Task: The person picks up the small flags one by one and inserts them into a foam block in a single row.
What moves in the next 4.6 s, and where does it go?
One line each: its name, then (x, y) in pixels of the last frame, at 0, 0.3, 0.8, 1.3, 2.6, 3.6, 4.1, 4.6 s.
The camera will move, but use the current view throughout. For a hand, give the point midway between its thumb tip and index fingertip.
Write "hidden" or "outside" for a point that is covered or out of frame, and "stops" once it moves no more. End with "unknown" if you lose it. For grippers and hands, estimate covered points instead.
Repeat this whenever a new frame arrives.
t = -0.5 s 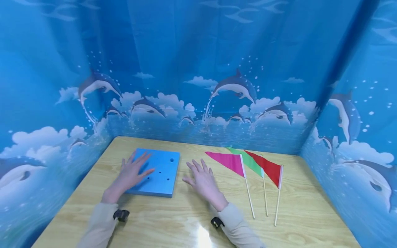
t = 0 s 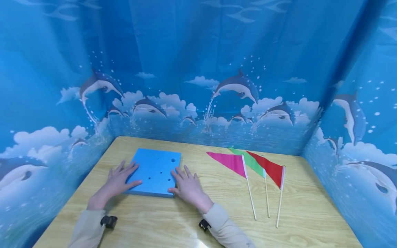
blue foam block: (153, 172) (153, 172) (162, 172) (174, 173) (206, 179) (211, 183) stops
left hand: (139, 173) (140, 174) (147, 174) (157, 176) (189, 182) (193, 186) (193, 186) unknown
right hand: (169, 180) (170, 181) (178, 181) (191, 182) (225, 189) (237, 180) (247, 186) (253, 190)

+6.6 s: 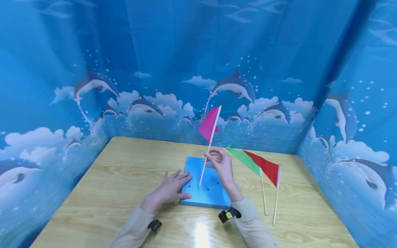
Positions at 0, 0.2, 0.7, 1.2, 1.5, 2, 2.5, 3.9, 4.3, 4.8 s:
pink flag: (209, 130) (201, 130) (197, 135) (190, 139) (188, 142) stops
right hand: (207, 152) (198, 153) (195, 158) (191, 161) (190, 163) (190, 164) (190, 164) (251, 161) (263, 171) (263, 185)

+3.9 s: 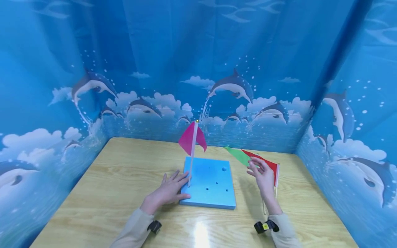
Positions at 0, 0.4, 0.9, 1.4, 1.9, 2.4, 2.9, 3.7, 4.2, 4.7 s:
green flag: (246, 161) (246, 161) (252, 164) (246, 164) (244, 161) (246, 146) (236, 133) (211, 138) (207, 142) (207, 145)
right hand: (250, 161) (262, 170) (262, 184) (260, 188) (258, 184) (251, 171) (234, 159) (210, 163) (208, 168) (208, 170)

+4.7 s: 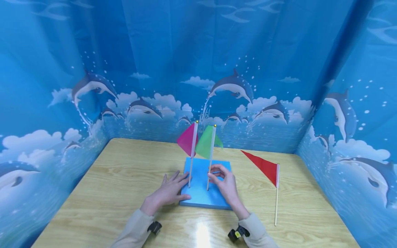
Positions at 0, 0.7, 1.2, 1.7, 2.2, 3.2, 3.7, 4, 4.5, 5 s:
red flag: (270, 171) (270, 171) (270, 171) (270, 171) (270, 171) (259, 172) (260, 165) (259, 155) (254, 142) (241, 138)
right hand: (208, 171) (209, 170) (233, 166) (270, 168) (278, 186) (275, 197) (274, 190) (268, 180) (253, 164) (240, 160)

